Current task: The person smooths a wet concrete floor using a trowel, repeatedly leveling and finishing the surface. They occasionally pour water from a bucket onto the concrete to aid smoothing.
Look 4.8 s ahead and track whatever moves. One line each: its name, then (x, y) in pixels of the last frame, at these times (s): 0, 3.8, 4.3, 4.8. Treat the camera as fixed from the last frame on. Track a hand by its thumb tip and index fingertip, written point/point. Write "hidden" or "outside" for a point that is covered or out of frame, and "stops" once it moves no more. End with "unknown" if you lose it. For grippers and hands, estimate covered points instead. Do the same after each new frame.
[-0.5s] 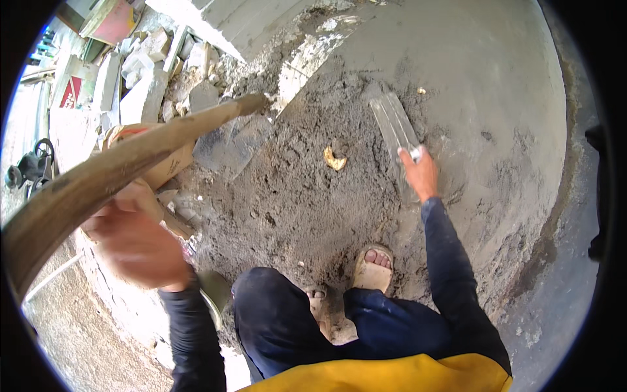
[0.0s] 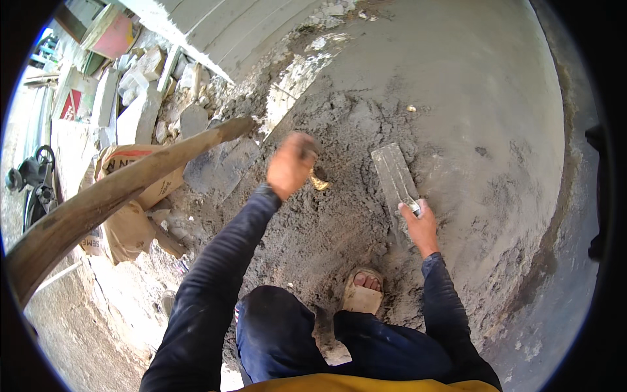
rectangular metal trowel: (398, 183) (409, 121) (352, 137) (357, 113)
right hand: (401, 203)/(411, 207) (414, 124)/(426, 126) (352, 140)/(363, 148) (363, 116)/(379, 111)

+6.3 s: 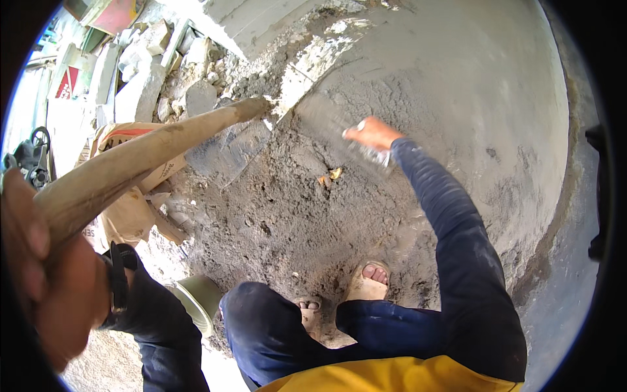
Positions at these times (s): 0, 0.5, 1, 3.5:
rectangular metal trowel: (345, 135) (368, 115) (360, 126) (318, 201)
wooden-handled hoe: hidden (170, 129) (159, 122) (170, 119)
right hand: (347, 130)/(361, 135) (370, 131)/(384, 134) (360, 132)/(373, 134) (326, 212)/(336, 203)

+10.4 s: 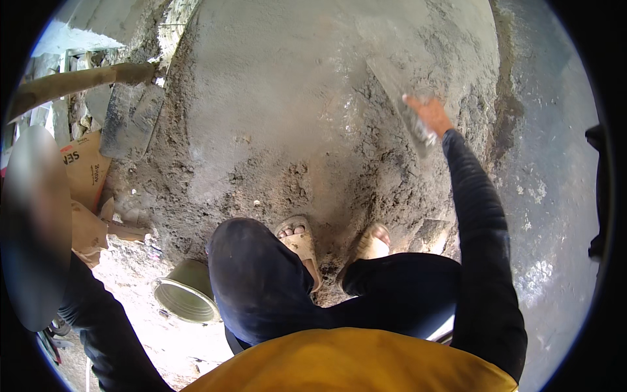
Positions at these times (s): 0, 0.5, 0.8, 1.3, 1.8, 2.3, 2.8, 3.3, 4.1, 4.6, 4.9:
rectangular metal trowel: (405, 106) (332, 153) (281, 171) (250, 164) (232, 176) (214, 153) (192, 175) (177, 140) (225, 157) (237, 119) (238, 158)
right hand: (402, 98)/(416, 101) (335, 149)/(341, 158) (283, 173)/(295, 174) (243, 174)/(260, 154) (229, 187)/(233, 156) (222, 154)/(223, 134) (194, 181)/(196, 155) (177, 143)/(179, 114) (228, 158)/(236, 129) (231, 142)/(251, 116) (241, 177)/(253, 154)

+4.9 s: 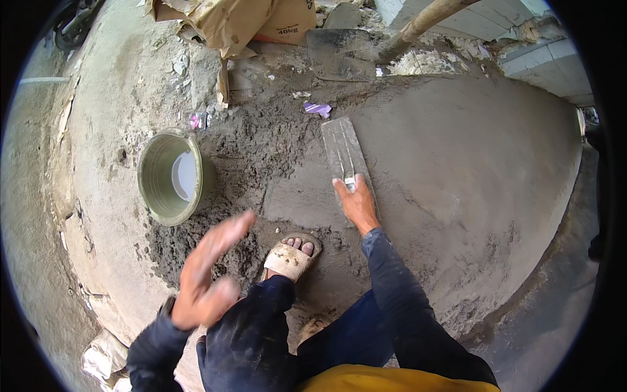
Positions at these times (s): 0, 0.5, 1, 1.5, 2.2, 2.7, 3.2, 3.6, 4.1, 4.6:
rectangular metal trowel: (348, 169) (394, 162) (346, 157) (325, 147) (301, 129) (311, 127) (275, 185) (276, 189) (322, 156) (381, 145)
green plastic bucket: (174, 177) (174, 177) (174, 177) (174, 177) (174, 175) (164, 193) stops
purple plastic wrapper: (316, 109) (319, 119) (288, 20) (339, 64) stops
left hand: (246, 286)/(255, 222) (303, 127)/(308, 116) (289, 36)/(280, 29) (275, 192)/(265, 170) (171, 207)/(180, 207) (136, 229)/(141, 229) (156, 263)/(152, 266) (167, 265)/(174, 272) (161, 266)/(164, 269) (189, 269)/(165, 254)
right hand: (337, 180)/(353, 179) (379, 165)/(390, 173) (334, 166)/(344, 172) (311, 164)/(324, 164) (304, 149)/(314, 136) (320, 134)/(330, 118) (281, 183)/(292, 171) (283, 177)/(298, 169) (323, 167)/(339, 161) (379, 143)/(392, 146)

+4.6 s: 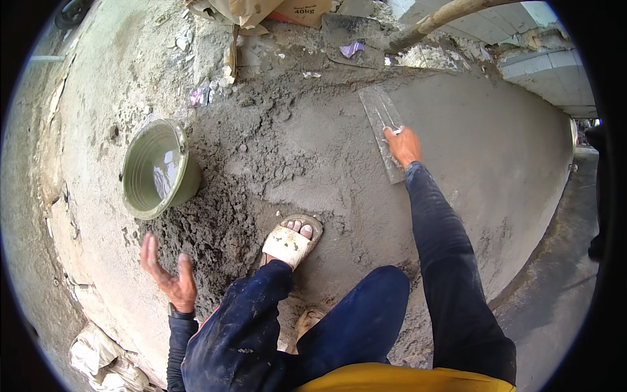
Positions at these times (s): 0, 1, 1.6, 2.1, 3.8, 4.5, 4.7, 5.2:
rectangular metal trowel: (385, 132) (282, 157) (343, 157) (305, 189) (383, 178) (398, 150) (414, 160) (319, 190)
left hand: (184, 252)/(159, 234) (302, 248)/(300, 256) (298, 248)/(300, 254) (302, 247)/(300, 254) (226, 161)/(195, 95) outside (177, 236)/(143, 231) (240, 296)/(215, 254)
right hand: (383, 130)/(395, 134) (297, 153)/(311, 151) (355, 157)/(361, 165) (319, 194)/(332, 192) (372, 193)/(384, 191) (399, 159)/(412, 157) (412, 153)/(411, 161) (314, 193)/(325, 183)

